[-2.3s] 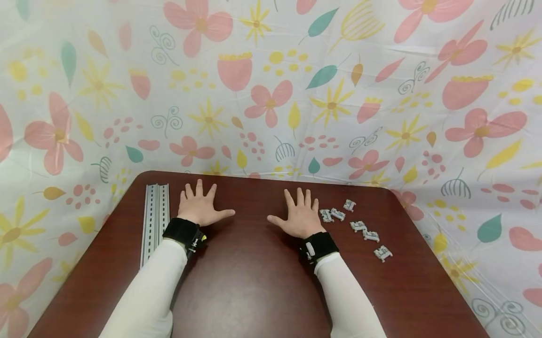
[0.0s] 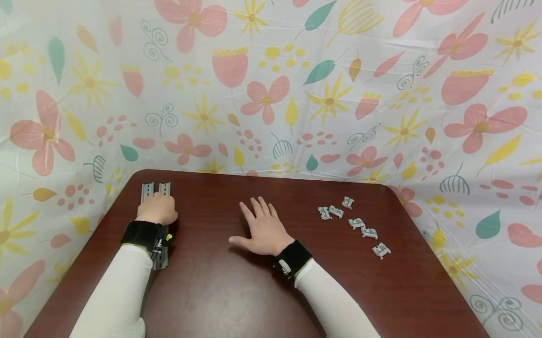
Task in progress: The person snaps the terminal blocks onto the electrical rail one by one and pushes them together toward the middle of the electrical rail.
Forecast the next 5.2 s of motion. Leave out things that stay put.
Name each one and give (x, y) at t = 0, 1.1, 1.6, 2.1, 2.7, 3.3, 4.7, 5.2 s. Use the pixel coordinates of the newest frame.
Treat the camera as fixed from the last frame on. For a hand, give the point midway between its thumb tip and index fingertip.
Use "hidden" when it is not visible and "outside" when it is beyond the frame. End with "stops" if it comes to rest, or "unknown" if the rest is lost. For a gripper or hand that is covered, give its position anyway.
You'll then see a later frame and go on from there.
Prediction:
slotted metal rail: (162, 223) (183, 220) (213, 219) (230, 229) (238, 227) (249, 221) (255, 217) (256, 219)
left hand: (179, 215) (198, 217) (222, 222) (238, 230) (242, 231) (234, 225) (228, 219) (229, 218)
right hand: (244, 220) (241, 223) (247, 221) (253, 222) (260, 230) (275, 222) (290, 222) (292, 224)

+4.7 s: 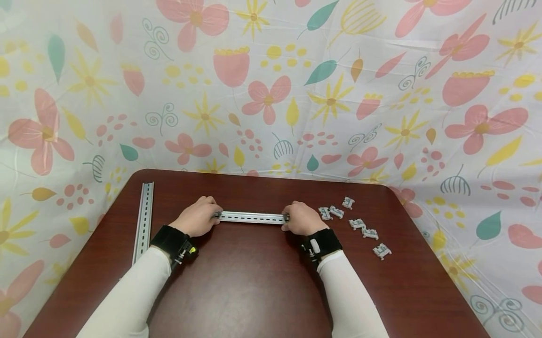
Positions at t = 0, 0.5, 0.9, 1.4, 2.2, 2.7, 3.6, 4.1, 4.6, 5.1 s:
small gray terminal block: (324, 213) (324, 213) (324, 213) (324, 213) hidden hidden (320, 212) (316, 210) (306, 207) (293, 203)
right hand: (291, 223) (293, 224) (294, 225) (293, 226) (306, 216) (327, 214) (332, 217) (328, 216) (320, 214) (303, 209)

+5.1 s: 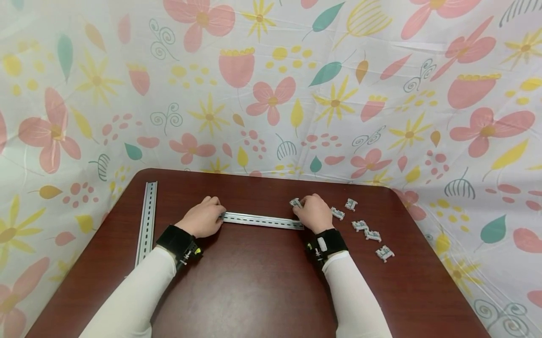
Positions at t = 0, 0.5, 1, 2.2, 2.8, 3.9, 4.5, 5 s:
small gray terminal block: (296, 204) (277, 207) (255, 214) (242, 219) (241, 220) (248, 218) (255, 216) (257, 214)
left hand: (230, 219) (237, 213) (247, 212) (243, 216) (241, 218) (244, 213) (244, 221) (241, 222)
right hand: (306, 209) (287, 210) (264, 217) (252, 222) (254, 225) (259, 224) (267, 222) (269, 221)

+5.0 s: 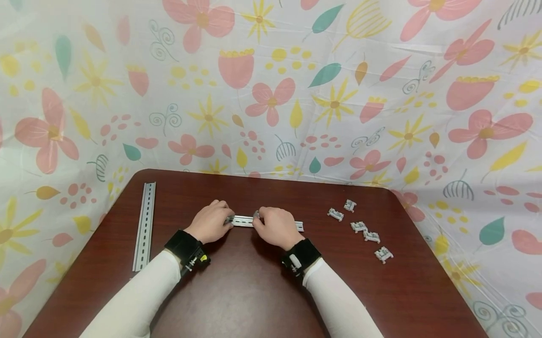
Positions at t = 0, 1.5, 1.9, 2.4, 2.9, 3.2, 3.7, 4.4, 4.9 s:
right hand: (268, 222) (257, 216) (257, 216) (255, 217) (255, 218) (255, 220) (254, 221) (255, 224) (255, 226)

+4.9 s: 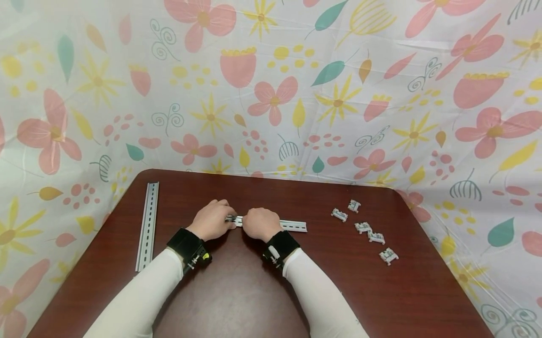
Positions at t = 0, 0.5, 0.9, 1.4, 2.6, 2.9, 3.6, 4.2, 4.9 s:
right hand: (257, 226) (258, 227) (258, 226) (255, 224) (293, 212) (311, 211) (347, 205) (347, 209) (344, 215)

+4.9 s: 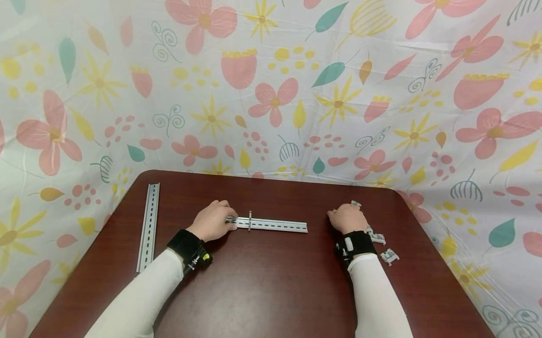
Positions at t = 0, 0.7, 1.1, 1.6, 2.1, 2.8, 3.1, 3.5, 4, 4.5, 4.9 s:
small gray terminal block: hidden (321, 209) (308, 204) (291, 205) (279, 208) (270, 212) (266, 213) (263, 216) (262, 216) (258, 212) (257, 211)
left hand: (245, 225) (245, 225) (245, 225) (245, 224) (245, 224) (253, 216) (261, 217) (264, 221) (265, 222) (261, 218) (260, 216)
right hand: (345, 215) (330, 210) (317, 203) (299, 205) (287, 208) (277, 211) (274, 212) stops

